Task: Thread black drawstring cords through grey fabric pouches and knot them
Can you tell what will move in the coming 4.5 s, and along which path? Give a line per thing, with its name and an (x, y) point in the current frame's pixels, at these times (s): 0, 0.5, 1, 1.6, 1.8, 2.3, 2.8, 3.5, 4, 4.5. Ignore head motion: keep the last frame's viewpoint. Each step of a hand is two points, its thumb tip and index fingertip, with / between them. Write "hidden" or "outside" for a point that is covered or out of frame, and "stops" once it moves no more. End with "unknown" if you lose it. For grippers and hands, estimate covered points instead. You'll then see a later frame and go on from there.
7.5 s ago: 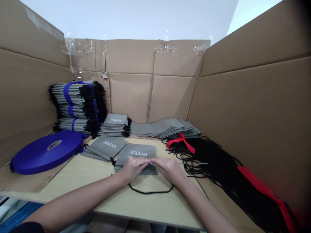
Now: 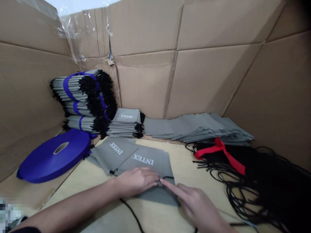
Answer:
grey INTEX fabric pouch: (145, 167) (144, 174) (147, 175) (147, 174) (145, 172) (153, 171) (162, 160) (157, 165) (159, 166) (162, 167)
black drawstring cord: (135, 217) outside outside outside outside (170, 216) (186, 212) (186, 218) (188, 216) (192, 213)
thin metal threading rod: (194, 197) (203, 206) (206, 211) (176, 189) (181, 183) (177, 181) (163, 162) (160, 169) (162, 171) (164, 166)
left hand: (156, 184)/(161, 181) (157, 193)/(159, 186) (161, 198)/(160, 194) (163, 190)/(157, 193) (157, 181)/(151, 185) (157, 180)/(160, 170) (133, 154)/(133, 143) (135, 161)/(131, 161) (135, 158)/(132, 165) (130, 158)/(132, 166)
right hand: (184, 197)/(161, 179) (176, 195)/(168, 184) (170, 201)/(164, 193) (184, 193)/(182, 192) (198, 187)/(189, 185) (192, 184)/(183, 184) (195, 177)/(186, 175) (188, 179)/(184, 180) (188, 176)/(186, 179) (192, 174)/(191, 176)

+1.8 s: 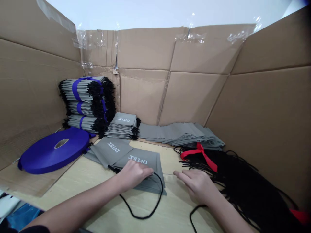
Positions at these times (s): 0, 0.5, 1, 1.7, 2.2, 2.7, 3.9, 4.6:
grey INTEX fabric pouch: (141, 164) (147, 164) (155, 156) (151, 160) (152, 160) (155, 160) (161, 151) (164, 153)
black drawstring cord: (148, 216) (159, 197) (172, 197) (171, 198) (173, 196) (175, 192) (178, 188) (186, 185)
black drawstring cord: (193, 212) (193, 212) (193, 212) (193, 212) (193, 212) (193, 212) (193, 212) (216, 213)
thin metal threading rod: (169, 174) (166, 172) (156, 158) (153, 164) (154, 165) (156, 162) (164, 144) (164, 146)
left hand: (150, 171)/(145, 176) (150, 169)/(153, 162) (132, 150)/(131, 141) (132, 155)/(129, 156) (133, 151)/(130, 158) (131, 151)/(131, 158) (143, 159)/(144, 159) (191, 227)/(184, 227)
right hand: (181, 176)/(175, 176) (176, 174)/(170, 175) (179, 169)/(173, 169) (174, 170)/(171, 172) (174, 168)/(173, 171) (177, 166)/(177, 169) (183, 160)/(182, 164) (185, 160)/(185, 164)

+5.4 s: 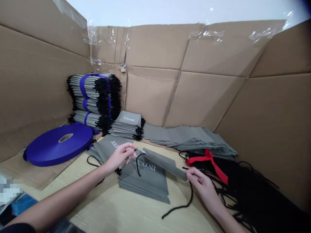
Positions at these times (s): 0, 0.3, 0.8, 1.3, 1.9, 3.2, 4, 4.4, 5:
grey INTEX fabric pouch: (164, 162) (162, 163) (160, 165) (159, 164) (157, 165) (147, 165) (152, 164) (151, 166) (151, 167)
black drawstring cord: (189, 203) (187, 205) (187, 208) (187, 208) (183, 204) (180, 204) (189, 213) (187, 215) (173, 209)
black drawstring cord: (92, 163) (92, 163) (93, 163) (93, 165) (104, 208) (101, 205) (99, 209) (110, 179) (102, 183)
thin metal threading rod: (162, 161) (161, 162) (160, 164) (159, 165) (177, 178) (172, 176) (178, 183) (180, 184) (190, 182)
left hand: (136, 149)/(136, 149) (137, 150)/(136, 150) (134, 151)/(134, 149) (132, 148)/(132, 150) (145, 169)/(141, 168) (138, 167)/(129, 172) (138, 170)/(141, 161) (161, 182)/(162, 180) (162, 172)/(160, 175)
right hand: (186, 172)/(187, 178) (184, 174)/(183, 178) (183, 175)/(182, 180) (182, 175)/(181, 181) (183, 179)/(181, 180) (177, 176)/(173, 168) (178, 181)/(174, 176) (183, 181)/(183, 185) (183, 179)/(177, 179)

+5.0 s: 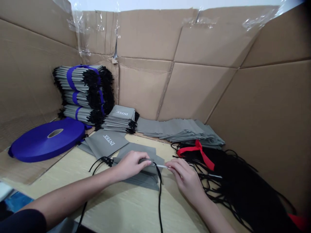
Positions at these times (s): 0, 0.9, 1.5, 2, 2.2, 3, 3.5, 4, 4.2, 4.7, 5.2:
grey INTEX fabric pouch: (141, 157) (141, 159) (141, 159) (143, 157) (142, 156) (144, 159) (145, 165) (145, 167) (145, 167) (146, 168) (144, 163)
black drawstring cord: (160, 194) (158, 196) (159, 195) (159, 189) (160, 187) (158, 189) (157, 198) (159, 200) (160, 200) (160, 201) (158, 195)
black drawstring cord: (92, 175) (91, 186) (89, 190) (90, 194) (90, 197) (101, 172) (103, 171) (102, 173) (101, 172) (102, 172) (102, 169)
thin metal threading rod: (177, 169) (180, 170) (182, 172) (183, 172) (182, 173) (181, 175) (180, 174) (180, 175) (180, 175) (180, 176) (182, 179)
left hand: (151, 162)/(150, 165) (150, 161)/(146, 165) (151, 161)/(148, 165) (149, 161)/(148, 157) (148, 161)/(149, 157) (147, 158)/(147, 163) (146, 155)/(147, 164) (149, 157)/(146, 166) (149, 157)/(146, 166) (148, 157)/(146, 166) (149, 163)/(147, 167)
right hand: (171, 167)/(166, 167) (171, 168)/(165, 166) (171, 168)/(164, 166) (171, 168)/(165, 165) (170, 168)/(164, 165) (167, 170)/(162, 167) (169, 171)/(162, 168) (169, 172)/(162, 168) (169, 172)/(162, 169) (169, 173)/(162, 169) (165, 171)/(160, 168)

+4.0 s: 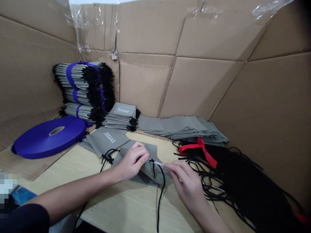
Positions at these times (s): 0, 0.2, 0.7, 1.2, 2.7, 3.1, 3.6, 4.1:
grey INTEX fabric pouch: (146, 164) (146, 165) (146, 165) (145, 160) (137, 154) (153, 150) (149, 152) (144, 153)
black drawstring cord: (160, 197) (161, 197) (161, 198) (159, 192) (158, 190) (165, 182) (165, 180) (162, 185)
black drawstring cord: (102, 170) (101, 169) (102, 169) (102, 166) (103, 158) (108, 156) (115, 154) (121, 144)
thin metal threading rod: (182, 173) (182, 173) (182, 174) (183, 176) (167, 165) (163, 151) (151, 150) (146, 148)
left hand: (149, 154)/(146, 163) (149, 154)/(146, 163) (148, 154)/(146, 163) (150, 160)/(148, 164) (155, 163)/(151, 163) (135, 141)/(137, 137) (127, 138)/(124, 144) (124, 131)/(122, 137)
right hand: (170, 169)/(163, 166) (170, 170)/(163, 166) (170, 170)/(163, 166) (166, 169)/(161, 166) (175, 166)/(171, 170) (178, 162)/(175, 168) (172, 160)/(172, 161) (165, 159)/(166, 165)

